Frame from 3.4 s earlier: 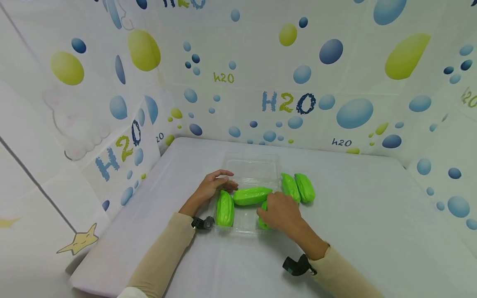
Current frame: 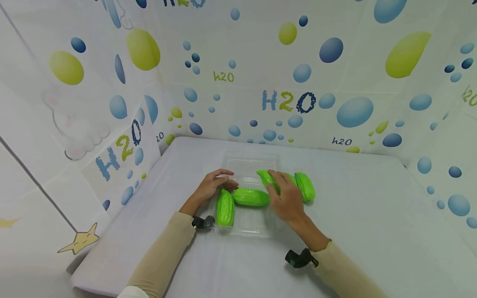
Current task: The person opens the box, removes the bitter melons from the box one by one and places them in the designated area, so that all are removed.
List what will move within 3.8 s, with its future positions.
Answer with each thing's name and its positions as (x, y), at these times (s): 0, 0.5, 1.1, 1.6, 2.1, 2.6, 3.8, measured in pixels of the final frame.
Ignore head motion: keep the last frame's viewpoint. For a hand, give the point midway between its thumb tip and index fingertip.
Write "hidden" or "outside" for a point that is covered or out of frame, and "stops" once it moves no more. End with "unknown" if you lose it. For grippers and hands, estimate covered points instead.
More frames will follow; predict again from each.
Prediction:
green bitter melon: (269, 181) (282, 174) (300, 168) (310, 167) (318, 171) (319, 176) (315, 183)
right hand: (263, 177) (277, 170) (298, 163) (307, 162) (314, 166) (315, 171) (315, 173)

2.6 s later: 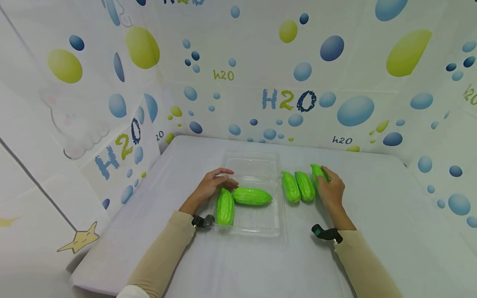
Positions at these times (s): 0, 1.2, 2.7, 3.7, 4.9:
right hand: (316, 170) (315, 172) (309, 163) (268, 175) (249, 195)

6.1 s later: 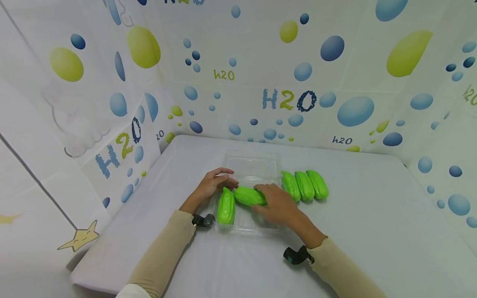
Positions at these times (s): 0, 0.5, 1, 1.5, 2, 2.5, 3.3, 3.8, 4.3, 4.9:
green bitter melon: (251, 197) (255, 196) (258, 198) (263, 201) (255, 202) (251, 207) (253, 200) (260, 193) (267, 186) (279, 179)
right hand: (248, 197) (251, 194) (256, 193) (258, 191) (247, 204) (242, 208) (239, 203) (247, 186) (260, 175) (274, 169)

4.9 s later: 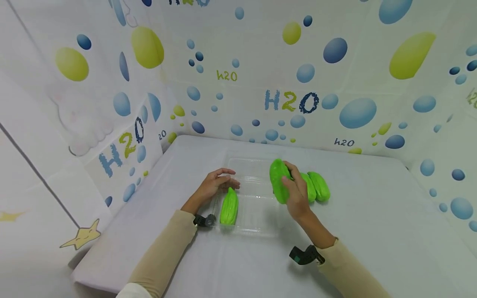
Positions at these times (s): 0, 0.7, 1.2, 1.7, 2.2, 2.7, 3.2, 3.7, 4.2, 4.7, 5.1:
green bitter melon: (281, 180) (290, 174) (302, 169) (313, 165) (322, 164) (331, 165) (336, 168) (335, 174) (334, 176) (329, 180) (329, 181)
right hand: (276, 170) (288, 164) (300, 161) (312, 160) (321, 158) (329, 159) (334, 165) (331, 172) (329, 174) stops

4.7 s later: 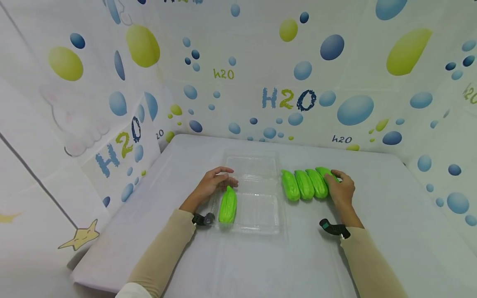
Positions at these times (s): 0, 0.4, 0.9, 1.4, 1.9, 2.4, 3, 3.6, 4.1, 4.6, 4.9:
right hand: (324, 171) (325, 172) (326, 176) (327, 175) (333, 168) (328, 161) (308, 158) (279, 167) (248, 185) (231, 200) (230, 200)

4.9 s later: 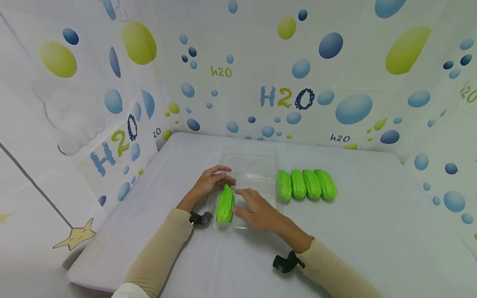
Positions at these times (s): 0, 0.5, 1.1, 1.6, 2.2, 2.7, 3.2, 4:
green bitter melon: (225, 204) (225, 204) (225, 205) (224, 203) (225, 200) (226, 198) (230, 198) (242, 187)
right hand: (228, 200) (227, 196) (219, 205) (218, 198) (218, 195) (217, 190) (220, 190) (234, 179)

